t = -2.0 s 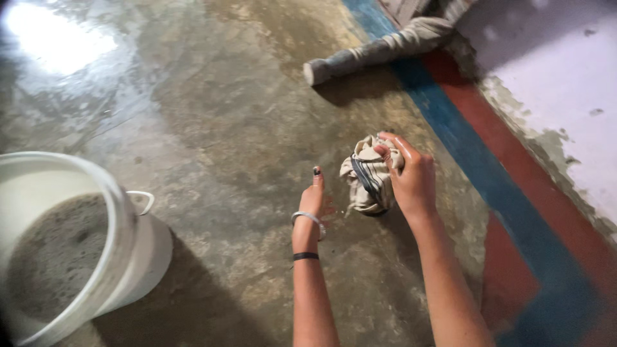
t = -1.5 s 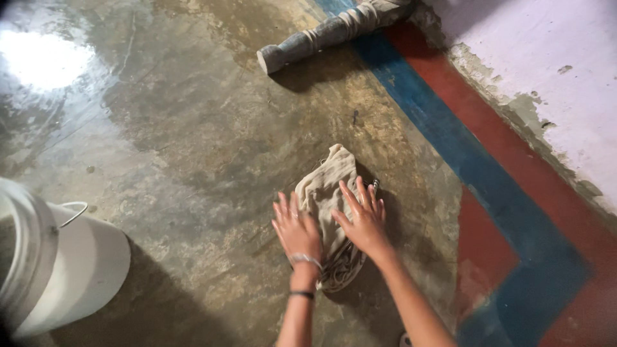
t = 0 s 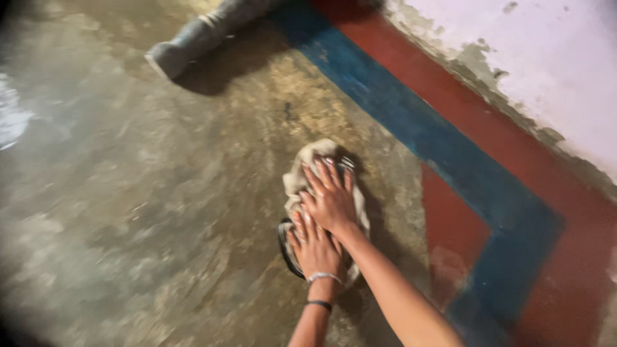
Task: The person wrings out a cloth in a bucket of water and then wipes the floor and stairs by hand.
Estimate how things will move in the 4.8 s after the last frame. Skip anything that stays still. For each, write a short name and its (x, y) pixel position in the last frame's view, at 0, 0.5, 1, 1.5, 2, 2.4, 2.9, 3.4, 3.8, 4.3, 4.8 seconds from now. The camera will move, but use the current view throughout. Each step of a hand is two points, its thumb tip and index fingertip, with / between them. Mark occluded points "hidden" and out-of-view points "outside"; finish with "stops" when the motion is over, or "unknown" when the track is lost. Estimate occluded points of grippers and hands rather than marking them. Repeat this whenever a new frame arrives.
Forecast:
beige cloth with dark striped trim: (322, 207) (377, 200) (359, 225) (444, 244) (443, 262) (504, 281) outside (527, 326) outside outside outside
left hand: (335, 234)/(313, 209) (383, 221)/(375, 190) (362, 251)/(349, 221) (441, 269)/(444, 235) (436, 288)/(432, 253) (499, 308)/(502, 271) outside outside/(527, 317) outside outside outside
right hand: (302, 194)/(306, 167) (377, 179)/(387, 160) (350, 207)/(357, 185) (447, 224)/(467, 211) (436, 237)/(460, 219) (507, 257)/(533, 242) outside (531, 298)/(557, 281) outside outside outside

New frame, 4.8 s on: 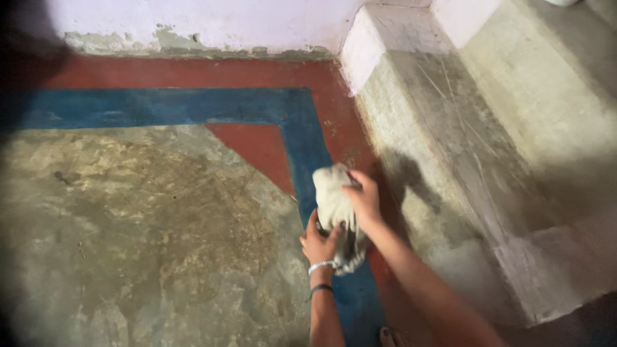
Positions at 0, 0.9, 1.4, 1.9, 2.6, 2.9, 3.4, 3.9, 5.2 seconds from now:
beige cloth with dark striped trim: (339, 214) (414, 89) (328, 127) (303, 96) (252, 6) (246, 11) (247, 45) (294, 16) (243, 22)
left hand: (337, 228)/(316, 211) (393, 106)/(380, 95) (304, 126)/(312, 119) (304, 88)/(292, 64) outside (255, 7)/outside (268, 50)/(232, 35) (309, 1)/outside (242, 11)/outside
right hand: (343, 190)/(347, 174) (434, 73)/(438, 46) (341, 145)/(346, 120) (293, 107)/(301, 73) (241, 16)/outside (239, 29)/outside (243, 57)/(240, 29) (291, 17)/outside (232, 19)/outside

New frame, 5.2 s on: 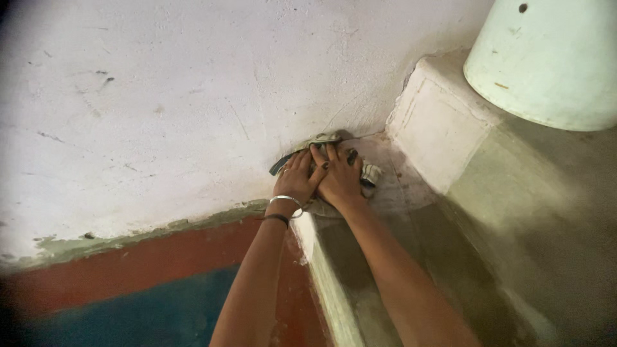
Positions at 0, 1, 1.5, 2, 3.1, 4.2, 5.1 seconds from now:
beige cloth with dark striped trim: (324, 172) (370, 276) (378, 168) (363, 233) (434, 261) outside outside
left hand: (325, 166)/(309, 147) (385, 276)/(358, 236) (391, 164)/(372, 139) (381, 241)/(363, 206) (454, 274)/(440, 234) outside/(616, 322) outside
right hand: (313, 168)/(314, 144) (357, 275)/(373, 237) (370, 166)/(382, 139) (352, 239)/(373, 206) (417, 272)/(450, 240) outside outside

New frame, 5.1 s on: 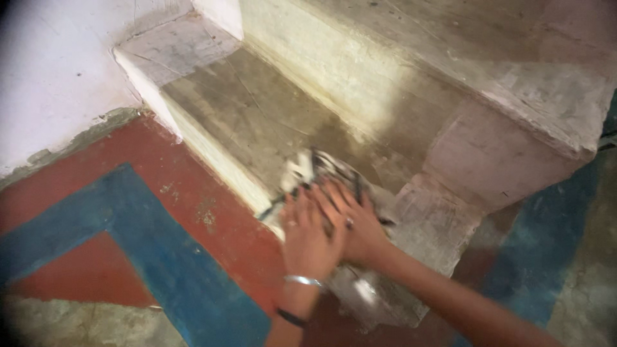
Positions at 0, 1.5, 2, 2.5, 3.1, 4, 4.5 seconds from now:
beige cloth with dark striped trim: (326, 202) (446, 123) (417, 186) (303, 119) (401, 145) (407, 162) (397, 106)
left hand: (341, 219)/(309, 189) (479, 135)/(434, 103) (433, 202)/(396, 165) (312, 116)/(288, 97) (433, 153)/(400, 125) (430, 162)/(390, 140) (423, 108)/(383, 91)
right hand: (317, 243)/(316, 188) (445, 144)/(444, 102) (402, 211)/(409, 163) (287, 136)/(294, 94) (401, 160)/(402, 127) (402, 189)/(400, 141) (394, 125)/(388, 93)

